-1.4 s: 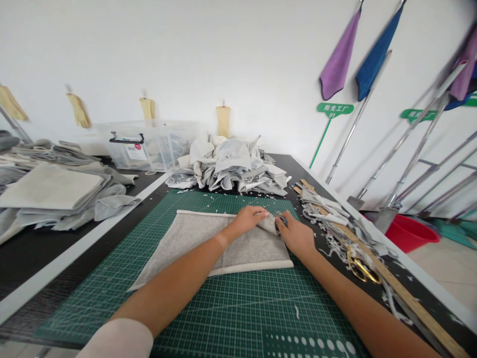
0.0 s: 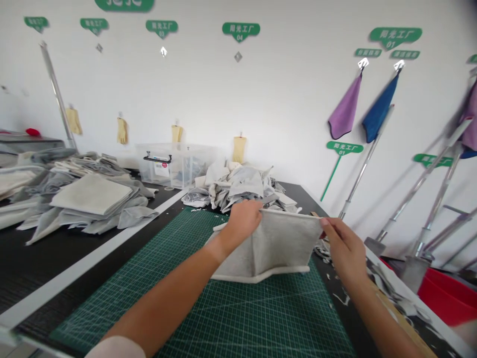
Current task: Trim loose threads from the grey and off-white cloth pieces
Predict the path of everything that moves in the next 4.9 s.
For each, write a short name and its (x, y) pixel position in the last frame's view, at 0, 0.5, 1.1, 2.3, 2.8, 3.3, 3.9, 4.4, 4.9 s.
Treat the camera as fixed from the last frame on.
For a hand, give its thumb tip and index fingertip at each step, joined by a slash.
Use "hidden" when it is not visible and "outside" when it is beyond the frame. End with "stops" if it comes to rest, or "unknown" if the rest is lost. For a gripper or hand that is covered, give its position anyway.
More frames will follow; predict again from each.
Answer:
light grey cloth with off-white edges: (257, 246) (276, 222) (271, 207) (287, 199) (282, 257) (257, 265) (224, 228) (98, 186) (95, 191)
left hand: (257, 213)/(260, 214) (218, 185)/(227, 183) (211, 158)/(213, 165) (193, 118)/(195, 137) (273, 208)/(273, 216) (272, 230)/(273, 229) (228, 192)/(226, 198) (126, 187)/(122, 184) (132, 200)/(126, 197)
right hand: (325, 221)/(319, 225) (356, 190)/(349, 197) (384, 170)/(374, 174) (409, 163)/(400, 168) (308, 195)/(305, 206) (277, 210)/(275, 216) (275, 216)/(272, 222) (278, 213)/(273, 222) (269, 221)/(270, 232)

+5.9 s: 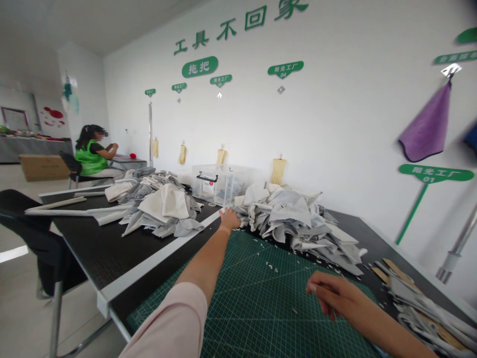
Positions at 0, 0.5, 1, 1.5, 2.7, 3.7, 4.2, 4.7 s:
grey cloth piece: (240, 218) (240, 217) (240, 217) (236, 214) (333, 286) (353, 268) (382, 231) (312, 333)
left hand: (242, 220)/(238, 216) (241, 211)/(238, 207) (239, 222)/(237, 215) (237, 191)/(235, 191) (346, 200)/(340, 205) (313, 168)/(312, 173) (284, 113)/(313, 89) (278, 221)/(279, 218)
right hand: (308, 284)/(313, 299) (307, 284)/(312, 299) (302, 285)/(308, 301) (303, 285)/(310, 301) (339, 245)/(349, 230) unknown

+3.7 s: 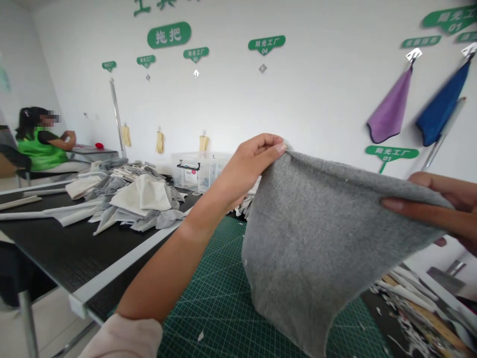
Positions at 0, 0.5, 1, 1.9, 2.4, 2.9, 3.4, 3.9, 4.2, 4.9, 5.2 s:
grey cloth piece: (320, 239) (351, 204) (284, 305) (265, 310) (266, 308) (268, 308) (256, 309) stops
blue thread snips: hidden hidden hidden (337, 291) (338, 292) (296, 259) (263, 232) (264, 232) (263, 233) stops
left hand: (288, 146)/(287, 151) (252, 75)/(283, 45) (259, 204)/(261, 201) (247, 234)/(244, 230) (248, 232)/(248, 232) (251, 230)/(251, 229) (252, 230)/(252, 230) stops

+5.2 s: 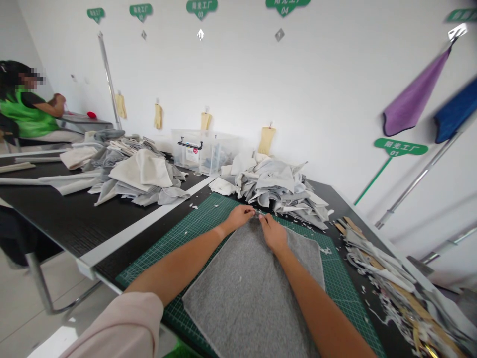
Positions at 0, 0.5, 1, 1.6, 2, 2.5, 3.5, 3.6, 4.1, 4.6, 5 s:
blue thread snips: (262, 215) (261, 217) (261, 217) (263, 217) (264, 217) (265, 216) (278, 211) (281, 211) (303, 222) (313, 238) (312, 239)
left hand: (254, 212)/(256, 214) (254, 214)/(255, 216) (254, 213)/(255, 216) (253, 211)/(255, 213) (255, 214)/(256, 213) (252, 212)/(254, 211) (249, 213)/(249, 213) (249, 213)/(248, 213) (238, 212)/(239, 211) (277, 223)/(278, 221) (298, 232)/(297, 227)
right hand: (262, 217)/(264, 222) (261, 218)/(262, 223) (262, 217)/(262, 223) (264, 216)/(265, 222) (265, 216)/(266, 222) (266, 215)/(267, 220) (279, 210)/(276, 217) (282, 209)/(278, 216) (303, 220)/(302, 231) (313, 235)/(314, 247) (312, 236)/(312, 246)

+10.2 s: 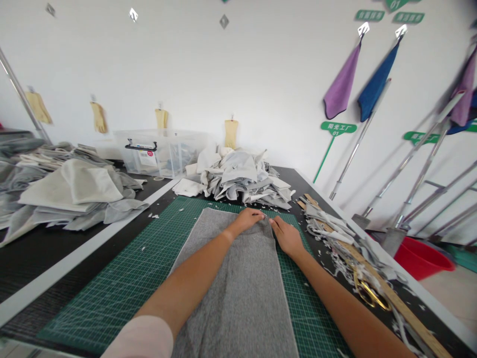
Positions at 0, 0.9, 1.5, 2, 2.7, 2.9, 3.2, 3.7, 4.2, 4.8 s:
left hand: (264, 216)/(264, 218) (264, 217)/(265, 218) (265, 216)/(265, 218) (265, 217)/(265, 219) (265, 217)/(265, 219) (265, 217)/(266, 219) (265, 216)/(266, 218) (265, 218)/(266, 219) (265, 215)/(266, 217) (256, 203)/(259, 204)

